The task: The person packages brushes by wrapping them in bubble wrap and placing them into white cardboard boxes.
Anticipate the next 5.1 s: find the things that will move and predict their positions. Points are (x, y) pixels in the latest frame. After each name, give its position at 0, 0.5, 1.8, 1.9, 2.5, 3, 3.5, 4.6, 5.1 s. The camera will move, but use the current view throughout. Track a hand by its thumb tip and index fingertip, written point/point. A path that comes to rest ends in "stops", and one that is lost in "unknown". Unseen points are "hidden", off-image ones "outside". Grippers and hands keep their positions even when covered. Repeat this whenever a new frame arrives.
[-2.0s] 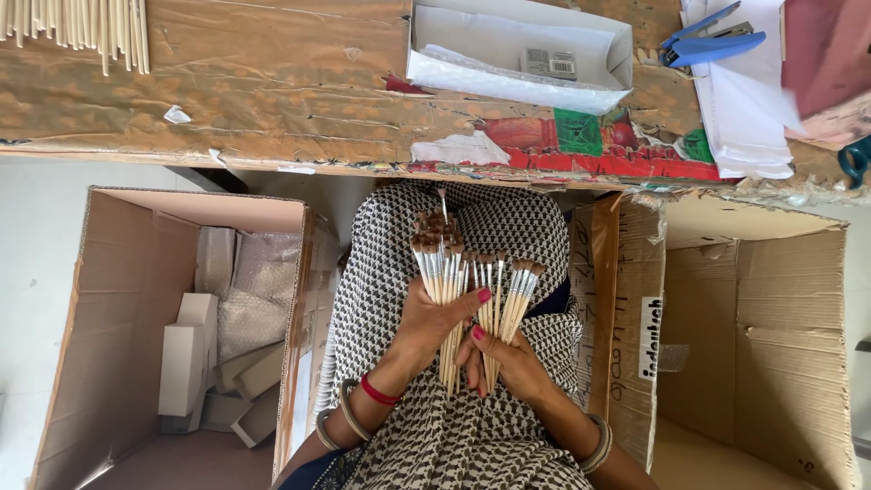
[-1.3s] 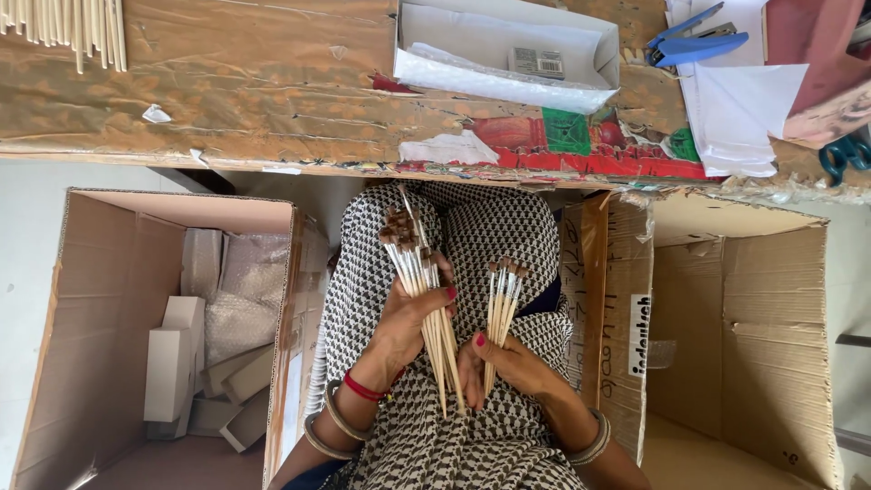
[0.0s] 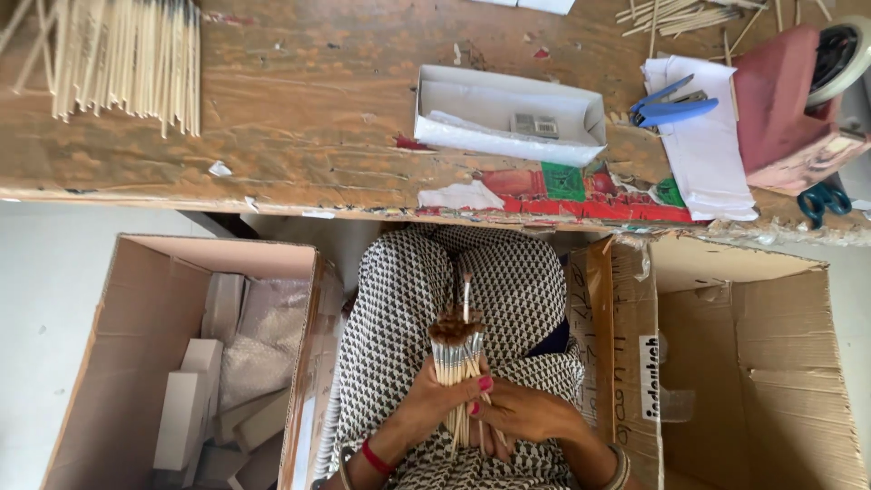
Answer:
bunch of wooden paintbrushes: (459, 374) (298, 82) (488, 116) (494, 120) stops
bunch of wooden paintbrushes: (125, 61) (125, 61) (125, 61) (125, 61) (125, 61) (125, 44) (143, 59) (485, 319) (495, 408)
small blue staple box: (535, 125) (535, 125) (368, 46) (383, 78) (718, 136) (699, 151) stops
left hand: (481, 375)/(483, 353) (349, 101)/(337, 109) (361, 76)/(346, 32) (364, 111)/(354, 65) (296, 98)/(202, 8) (182, 69)/(27, 28) (175, 33)/(157, 22) (453, 330)/(445, 318) (527, 362)/(534, 336)
right hand: (474, 399)/(476, 416) (536, 317)/(522, 310) (496, 132)/(504, 95) (507, 120)/(503, 91) (703, 146)/(706, 146) (616, 193)/(617, 177) (602, 201)/(601, 184) (469, 347)/(469, 297) (454, 413)/(452, 377)

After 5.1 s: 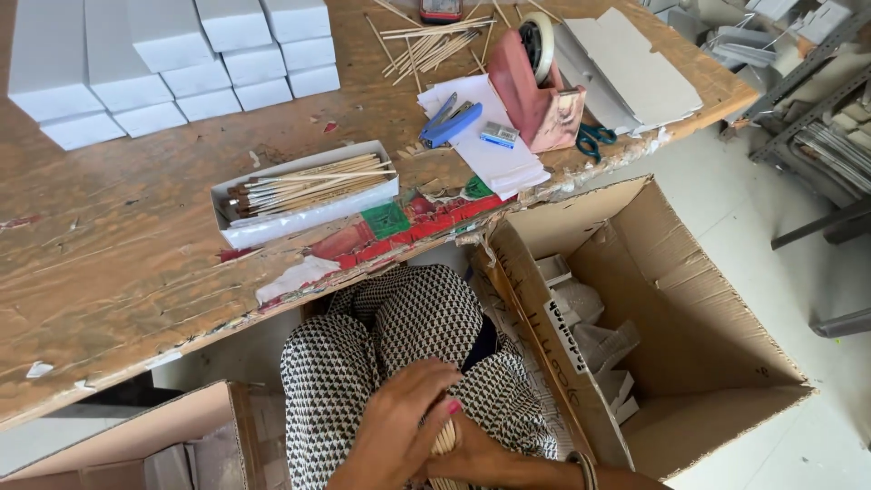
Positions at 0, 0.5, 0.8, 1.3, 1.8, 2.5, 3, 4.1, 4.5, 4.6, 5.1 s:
bunch of wooden paintbrushes: (442, 442) (435, 408) (431, 392) (427, 397) (430, 396) (429, 392) (432, 389) (416, 399) (415, 401) (414, 396) (409, 396)
left hand: (437, 387)/(437, 361) (394, 387)/(409, 374) (399, 392)/(399, 386) (377, 385)/(387, 392) (383, 382)/(399, 391) (361, 384)/(381, 394) (364, 386)/(384, 403) (383, 377)/(391, 375) (369, 379)/(373, 379) (392, 377)/(397, 375) (393, 376)/(390, 377)

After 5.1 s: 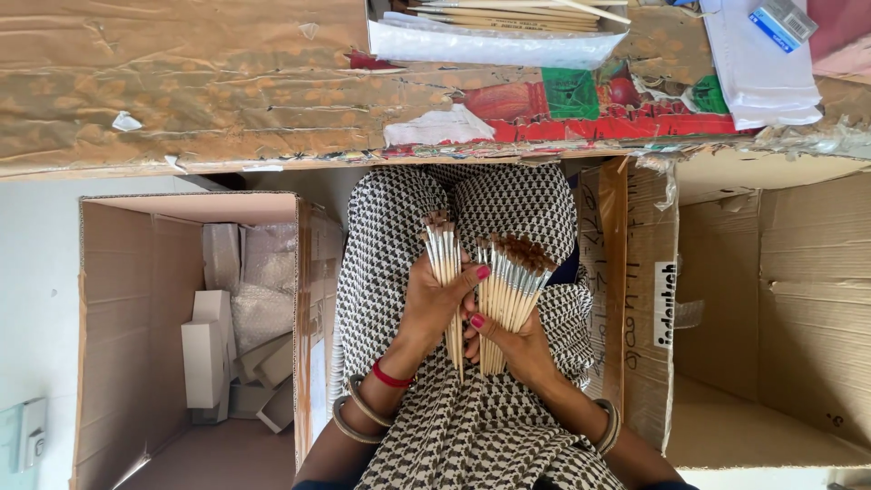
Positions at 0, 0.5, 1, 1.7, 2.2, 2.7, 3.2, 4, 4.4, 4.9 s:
bunch of wooden paintbrushes: (485, 293) (488, 292) (485, 294) (480, 294) (481, 296) (480, 296) (484, 301) (478, 299) (476, 297) (471, 318)
left hand: (477, 267)/(473, 265) (482, 270)/(480, 264) (466, 262)/(466, 262) (474, 266)/(468, 258) (489, 280)/(488, 269) (481, 281)/(481, 269) (491, 281)/(488, 267) (485, 275)/(474, 258) (481, 274)/(474, 256) (472, 297)/(463, 280)
right hand: (479, 317)/(470, 305) (485, 314)/(476, 304) (485, 314)/(474, 304) (489, 317)/(479, 311) (487, 322)/(476, 314) (488, 321)/(476, 317) (496, 318)/(478, 316) (497, 318)/(480, 322) (499, 322)/(486, 318) (501, 333)/(486, 327)

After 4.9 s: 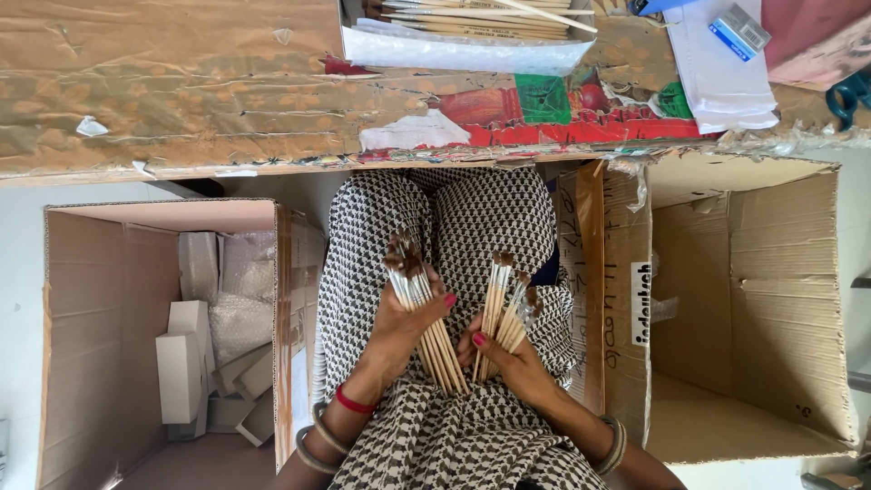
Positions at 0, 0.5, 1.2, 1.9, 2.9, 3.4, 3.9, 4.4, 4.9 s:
bunch of wooden paintbrushes: (452, 320) (455, 292) (446, 295) (448, 305) (409, 337) (194, 269) (160, 94) (98, 94) hidden
few wooden paintbrushes: hidden hidden hidden (499, 326) (410, 213) outside stops
left hand: (452, 298)/(443, 282) (463, 282)/(458, 271) (452, 282)/(443, 262) (471, 296)/(456, 279) (448, 338)/(436, 314) (241, 255)/(258, 249) (195, 38)/(199, 45) (200, 67)/(180, 79) unknown
right hand: (482, 334)/(467, 329) (480, 324)/(460, 329) (482, 327)/(468, 354) (479, 339)/(460, 371) (408, 282)/(394, 251) (303, 336)/(285, 339) (666, 350)/(645, 360) (561, 90)/outside (758, 321)/(732, 313)

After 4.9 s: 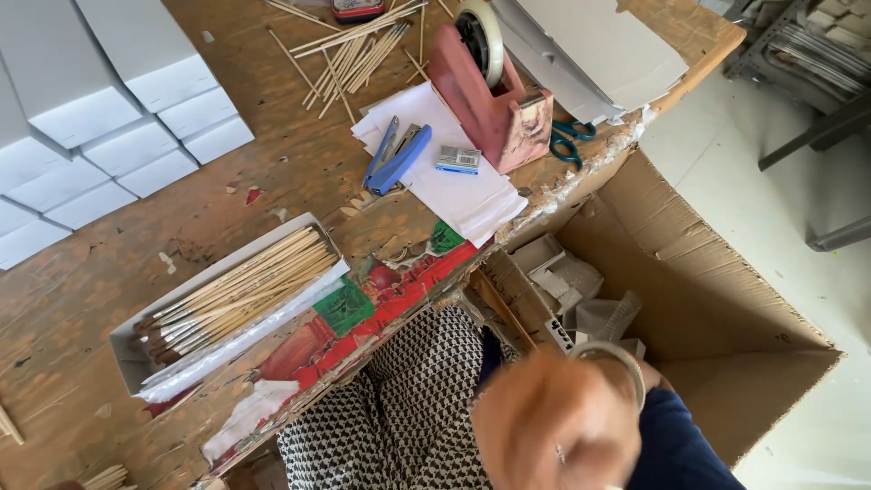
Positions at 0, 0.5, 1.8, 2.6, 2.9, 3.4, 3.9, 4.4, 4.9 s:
bunch of wooden paintbrushes: hidden hidden (481, 420) (175, 222) (224, 252) (230, 274) (233, 280) (237, 292) (233, 295)
small blue staple box: (457, 161) (441, 146) (438, 130) stops
bubble wrap sheet: (248, 335) (248, 335) (248, 335) (248, 335) (248, 335) (248, 335) (248, 335) (270, 328) (296, 361)
white paper sheet: (442, 166) (442, 166) outside (160, 337) (223, 310) outside outside (105, 345) (140, 330)
right hand: (536, 438)/(535, 423) (452, 157)/(443, 162) (118, 305)/(83, 332) (301, 251)/(259, 267) (322, 238)/(300, 242) (278, 324)/(237, 240) (303, 215)/(270, 183) (355, 270)/(297, 201) (351, 265)/(294, 199)

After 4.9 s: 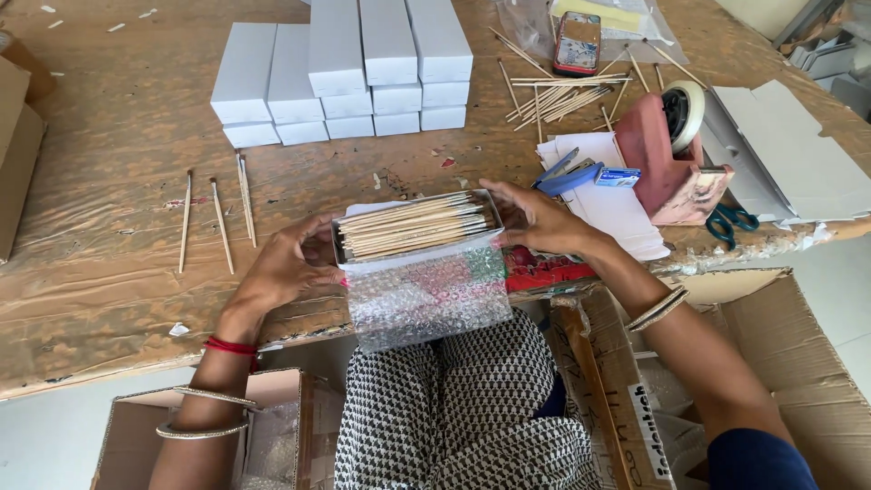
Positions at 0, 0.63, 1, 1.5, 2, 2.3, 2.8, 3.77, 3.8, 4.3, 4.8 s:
small blue staple box: (616, 177) (616, 177) (604, 180) (603, 188) (602, 196) stops
bubble wrap sheet: (427, 297) (422, 305) (422, 305) (422, 305) (422, 305) (422, 305) (422, 305) (422, 305) (422, 305) (422, 305) (418, 229)
white paper sheet: (606, 201) (606, 201) (617, 222) (599, 186) (422, 174) (409, 176) (410, 208) (416, 214) (416, 214) (409, 227) (411, 224)
left hand: (345, 278)/(344, 215) (485, 267)/(500, 239) (585, 249)/(592, 240) (629, 202)/(616, 151) (374, 152)/(364, 130) (359, 174)/(344, 143) (351, 203)/(335, 175) (415, 244)/(410, 212) (417, 242)/(407, 211) (345, 276)/(374, 220) (359, 257)/(376, 222)
right hand: (497, 248)/(482, 180) (601, 233)/(599, 234) (607, 200)/(605, 198) (621, 181)/(609, 158) (476, 169)/(475, 161) (456, 154)/(462, 157) (477, 190)/(467, 186) (418, 242)/(406, 207) (416, 248)/(409, 204) (493, 265)/(442, 214) (480, 216)/(459, 201)

